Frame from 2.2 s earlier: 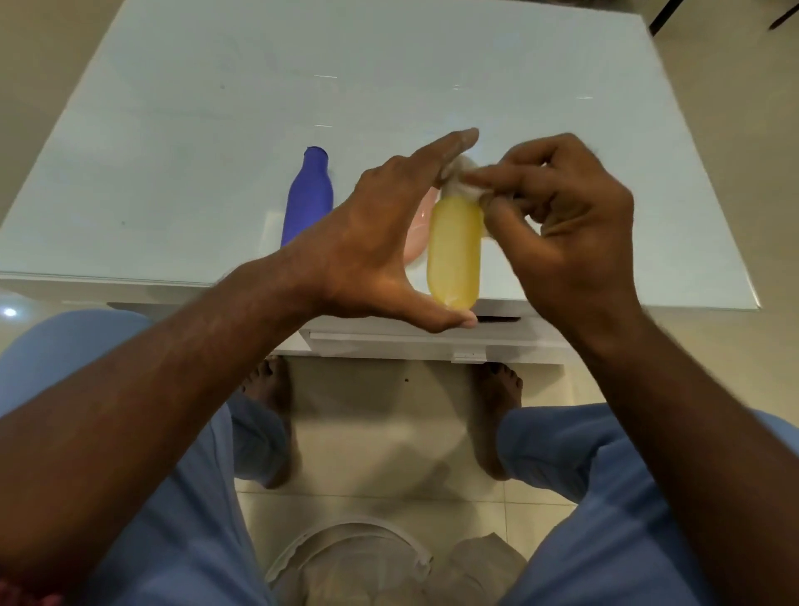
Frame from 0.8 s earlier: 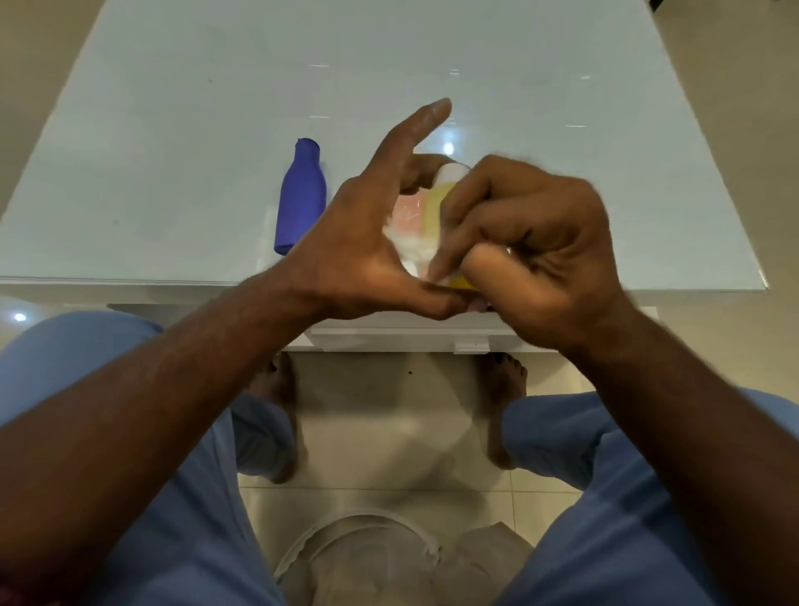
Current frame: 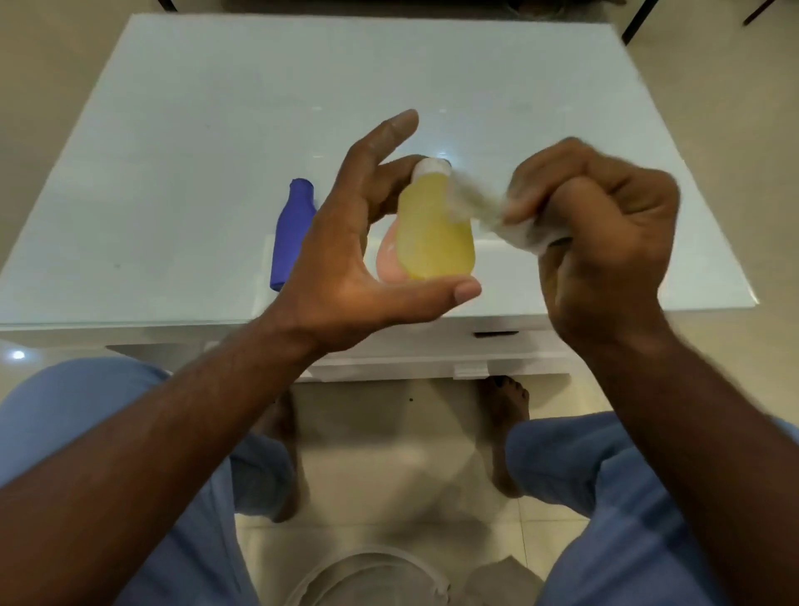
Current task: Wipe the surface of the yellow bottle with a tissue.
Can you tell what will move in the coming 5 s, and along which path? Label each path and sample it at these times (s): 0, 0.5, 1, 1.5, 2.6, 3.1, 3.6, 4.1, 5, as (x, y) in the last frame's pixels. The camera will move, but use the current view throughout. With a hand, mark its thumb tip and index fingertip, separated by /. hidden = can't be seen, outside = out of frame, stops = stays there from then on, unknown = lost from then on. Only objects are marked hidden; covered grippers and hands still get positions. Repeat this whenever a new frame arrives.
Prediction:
yellow bottle with white cap: (434, 225) (453, 243) (443, 232) (427, 229) (430, 217) (431, 232) (416, 215) (422, 210) (431, 224)
crumpled white tissue: (493, 212) (483, 185) (478, 190) (449, 194) (459, 190) (431, 238) (451, 217) (446, 179) (453, 200)
left hand: (468, 284)/(404, 146) (483, 320)/(439, 159) (483, 298)/(424, 156) (477, 277)/(430, 166) (452, 252)/(446, 176) (475, 293)/(440, 165) (454, 258)/(427, 152) (462, 262)/(438, 149) (472, 285)/(444, 166)
right hand: (531, 206)/(500, 215) (496, 189)/(487, 158) (512, 178)/(488, 164) (465, 202)/(461, 170) (479, 201)/(463, 174) (480, 239)/(452, 238) (476, 230)/(445, 208) (472, 206)/(453, 183) (493, 208)/(455, 202)

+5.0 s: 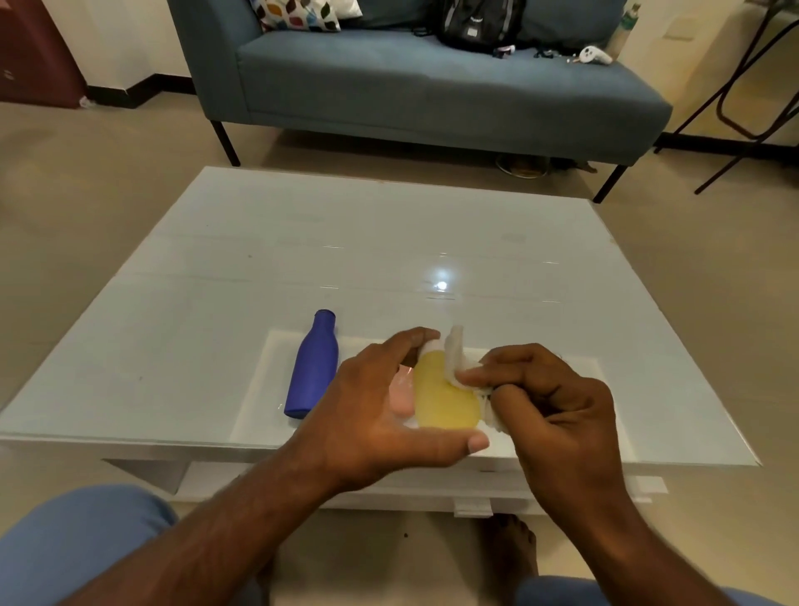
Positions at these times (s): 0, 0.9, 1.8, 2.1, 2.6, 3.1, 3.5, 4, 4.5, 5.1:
yellow bottle with white cap: (444, 390) (439, 389) (450, 399) (455, 404) (440, 372) (446, 379) (451, 383) (454, 389) stops
crumpled white tissue: (464, 369) hidden (459, 364) (467, 375) (487, 370) (490, 354) (497, 364) (492, 366) (480, 355) (475, 355)
left hand: (481, 453)/(457, 339) (488, 457)/(434, 308) (483, 458)/(445, 325) (487, 462)/(450, 324) (477, 413)/(433, 307) (483, 427)/(441, 309) (489, 433)/(447, 310) (494, 446)/(453, 315) (490, 463)/(456, 317) (486, 455)/(451, 318)
right hand: (499, 377)/(467, 374) (461, 389)/(444, 373) (483, 375)/(469, 364) (485, 367)/(469, 357) (497, 366)/(481, 356) (497, 357)/(501, 327) (502, 365)/(498, 345) (498, 360)/(491, 348) (490, 366)/(485, 335) (484, 377)/(479, 365)

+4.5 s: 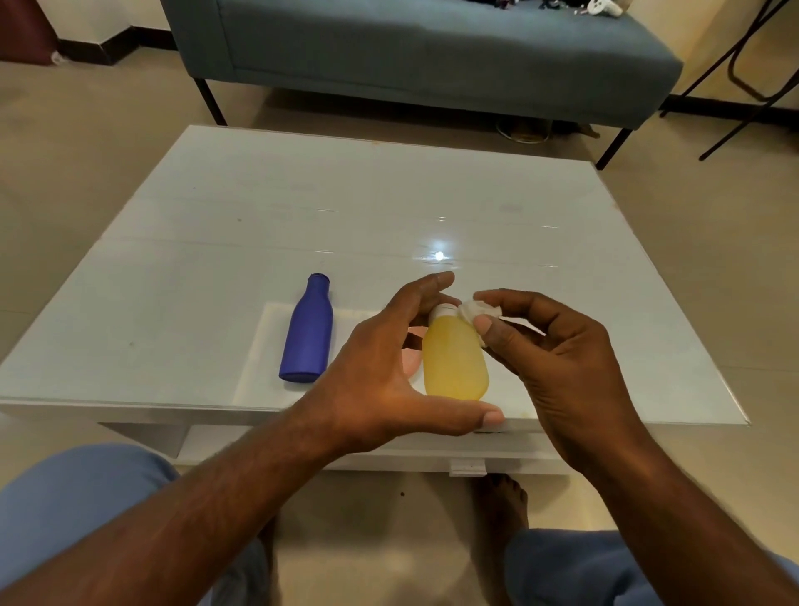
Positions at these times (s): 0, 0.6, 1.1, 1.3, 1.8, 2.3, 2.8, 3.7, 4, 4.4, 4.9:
yellow bottle with white cap: (453, 355) (450, 351) (439, 339) (455, 373) (450, 357) (436, 342) (449, 362) (457, 342) (454, 350) (445, 362) (440, 358)
crumpled white tissue: (479, 312) (475, 312) (473, 340) (474, 326) (467, 319) (465, 357) (464, 331) (426, 350) (480, 314) (437, 364) (440, 395)
left hand: (488, 418)/(455, 274) (485, 410)/(450, 275) (476, 396)/(443, 268) (482, 444)/(462, 283) (488, 425)/(453, 274) (479, 409)/(441, 266) (479, 430)/(451, 277) (476, 421)/(450, 270) (482, 422)/(448, 276) (473, 428)/(444, 297) (466, 433)/(441, 300)
right hand: (489, 323)/(484, 293) (483, 334)/(479, 322) (487, 340)/(483, 324) (486, 326)/(478, 314) (483, 332)/(477, 329) (484, 353)/(478, 359) (479, 334)/(478, 334) (488, 323)/(450, 325) (494, 321)/(493, 285) (457, 373)/(448, 365) (448, 400)/(433, 390)

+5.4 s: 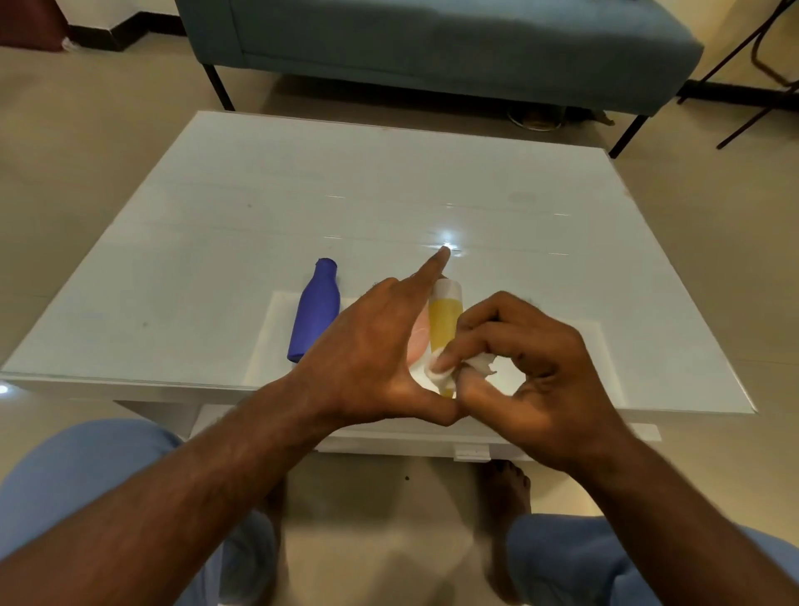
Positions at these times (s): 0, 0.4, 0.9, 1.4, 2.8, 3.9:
yellow bottle with white cap: (444, 332) (452, 338) (466, 354) (444, 321) (441, 295) (458, 329)
crumpled white tissue: (452, 370) (452, 352) (479, 310) (453, 326) (474, 287) (473, 296)
left hand: (471, 413)/(445, 253) (481, 409)/(454, 254) (489, 419)/(458, 261) (485, 376)/(442, 252) (450, 294)/(473, 279) (489, 334)/(492, 325)
right hand: (460, 368)/(441, 362) (472, 347)/(457, 339) (492, 309)/(493, 305) (478, 324)/(465, 310) (464, 320)/(479, 268) (485, 307)/(476, 301)

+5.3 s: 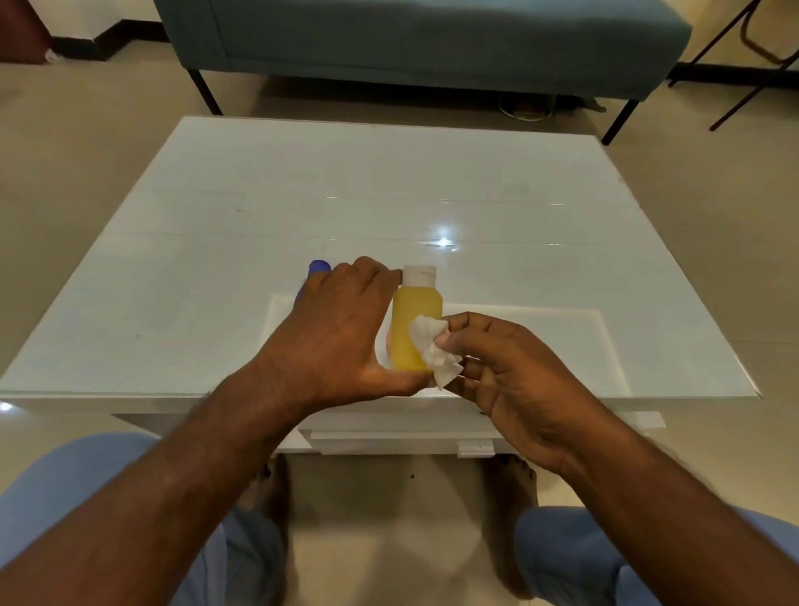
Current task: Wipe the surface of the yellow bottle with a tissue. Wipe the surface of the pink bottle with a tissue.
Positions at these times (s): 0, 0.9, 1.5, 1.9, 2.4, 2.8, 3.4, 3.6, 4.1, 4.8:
yellow bottle with white cap: (413, 321) (372, 323) hidden hidden hidden hidden hidden hidden hidden hidden
pink bottle: (390, 340) (390, 340) (390, 340) (390, 340) (390, 340) (390, 340) (455, 294) (458, 298) (433, 286) (445, 325)
crumpled white tissue: (434, 347) (469, 329) (486, 312) (494, 311) (495, 311) (489, 316) (498, 319) (484, 335) (470, 356) (453, 332)
left hand: (440, 379)/(408, 289) (387, 359)/(354, 290) (412, 357)/(405, 265) (430, 365)/(417, 272) (433, 363)/(419, 259) (434, 370)/(424, 262) (475, 353)/(439, 237) (482, 368)/(438, 236) (465, 379)/(433, 238) (474, 391)/(450, 261)
right hand: (442, 335)/(427, 331) (477, 319)/(464, 313) (495, 301)/(485, 290) (507, 304)/(492, 297) (505, 305)/(488, 299) (498, 310)/(483, 304) (509, 312)/(502, 298) (494, 321)/(470, 320) (455, 319)/(447, 358) (461, 345)/(450, 329)

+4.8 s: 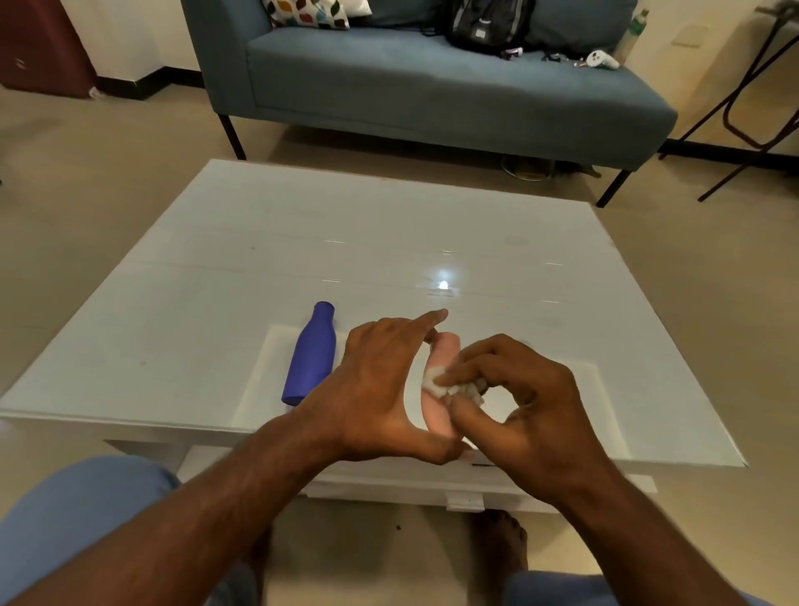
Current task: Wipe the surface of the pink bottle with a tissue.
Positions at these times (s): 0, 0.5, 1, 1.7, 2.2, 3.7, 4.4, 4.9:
pink bottle: (439, 385) (444, 379) (450, 403) (442, 376) (435, 347) (470, 423) (465, 365) (449, 343)
crumpled white tissue: (447, 385) (460, 385) (456, 399) (438, 424) (475, 383) (485, 363) (503, 366) (493, 356)
left hand: (464, 444)/(448, 316) (462, 451)/(447, 304) (466, 479)/(458, 312) (460, 453)/(448, 303) (474, 413)/(422, 278) (480, 509)/(477, 314) (486, 441)/(452, 301) (491, 422)/(443, 293)
right hand: (453, 398)/(444, 382) (469, 393)/(460, 384) (465, 405)/(454, 401) (442, 424)/(426, 418) (474, 372)/(474, 365) (491, 359)/(479, 350) (508, 344)/(494, 344) (505, 339)/(487, 338)

